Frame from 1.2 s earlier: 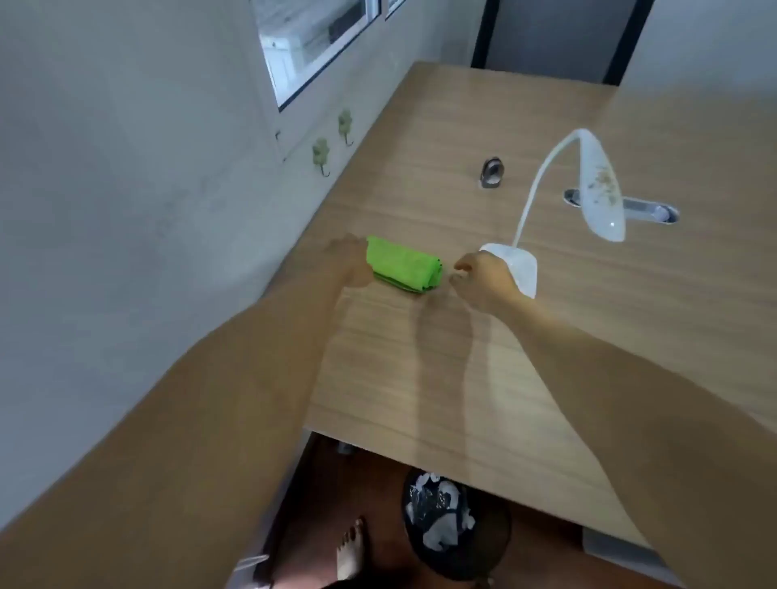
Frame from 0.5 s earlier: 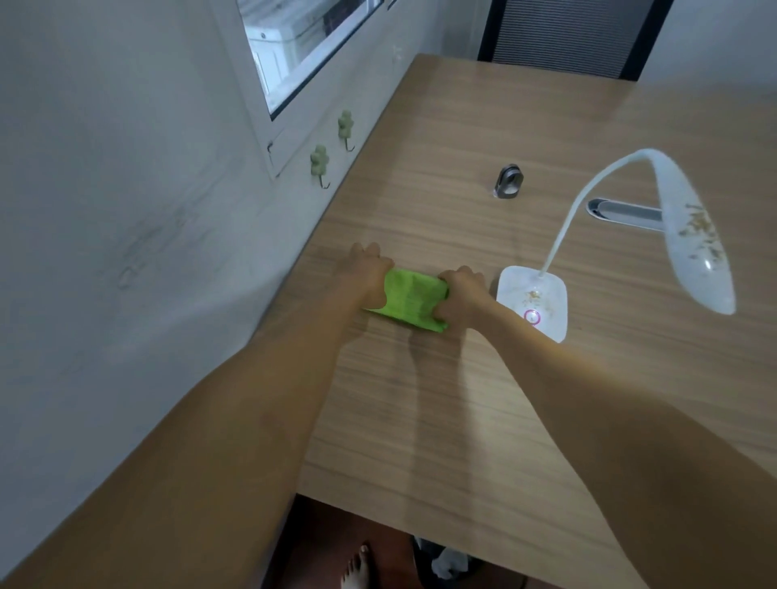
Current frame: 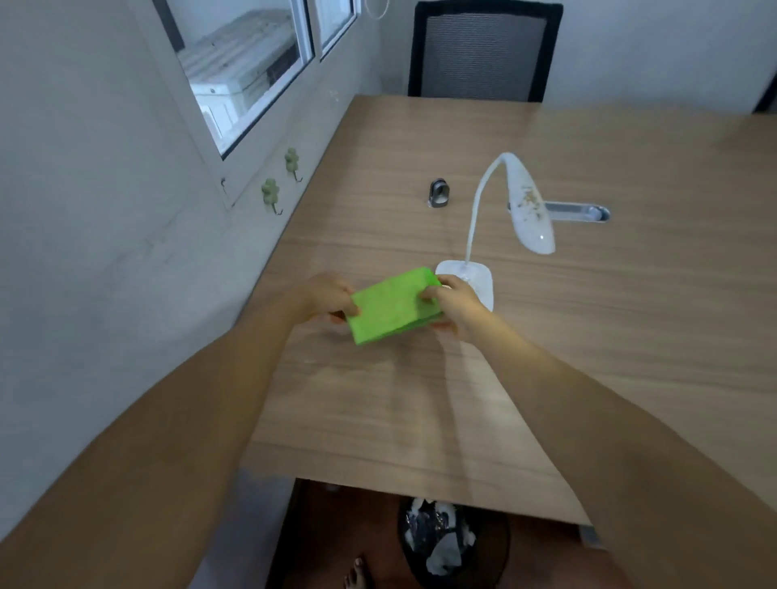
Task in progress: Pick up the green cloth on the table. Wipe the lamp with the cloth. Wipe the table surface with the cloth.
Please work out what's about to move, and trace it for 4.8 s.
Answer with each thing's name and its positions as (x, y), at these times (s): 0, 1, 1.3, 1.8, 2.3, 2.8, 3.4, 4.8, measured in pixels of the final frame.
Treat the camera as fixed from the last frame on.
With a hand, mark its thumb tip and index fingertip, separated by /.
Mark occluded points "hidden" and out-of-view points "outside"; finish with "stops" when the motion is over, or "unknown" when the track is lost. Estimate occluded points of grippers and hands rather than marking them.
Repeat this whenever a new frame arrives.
green folded cloth: (393, 305) (614, 206) (553, 173) (533, 246) (562, 186) (548, 292) (519, 266) (469, 323)
left hand: (354, 313)/(356, 314) (490, 152)/(492, 173) (521, 155)/(521, 161) (528, 144)/(505, 158) (524, 167)/(524, 162) (522, 151)/(514, 161) (520, 155)/(514, 162) (377, 332)/(370, 310)
right hand: (419, 292)/(420, 282) (634, 217)/(611, 173) (615, 193)/(571, 152) (609, 255)/(550, 241) (642, 203)/(590, 177) (616, 292)/(555, 279) (591, 279)/(534, 261) (507, 333)/(481, 312)

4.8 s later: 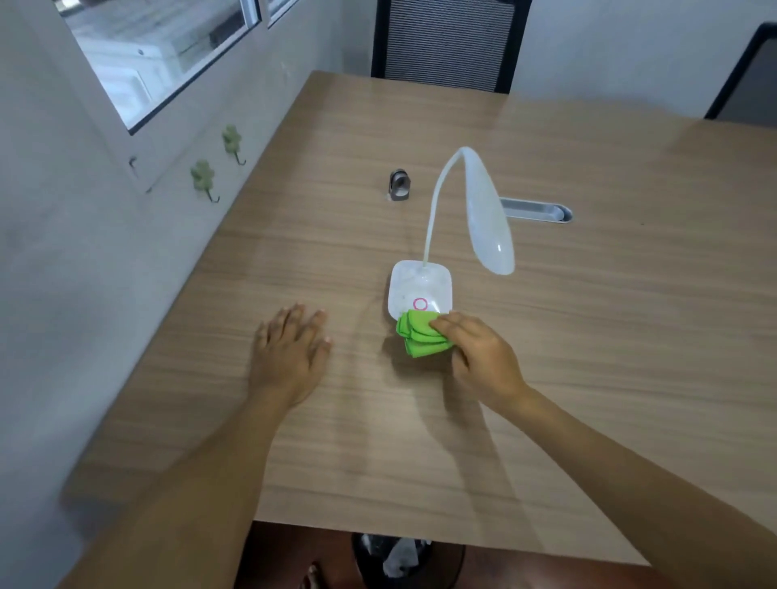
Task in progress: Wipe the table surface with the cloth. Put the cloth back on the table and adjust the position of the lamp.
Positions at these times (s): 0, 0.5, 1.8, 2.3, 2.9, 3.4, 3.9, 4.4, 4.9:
green folded cloth: (424, 333) (411, 339) (388, 260) (388, 251) (417, 290) (416, 298) (321, 256) (331, 263) (329, 264)
right hand: (463, 346)/(437, 321) (447, 355)/(422, 334) (401, 312)/(401, 300) (408, 264)/(409, 258) (443, 305)/(427, 290) (446, 312)/(427, 303) (357, 281)/(341, 264) (326, 285)/(322, 261) (393, 298)/(411, 273)

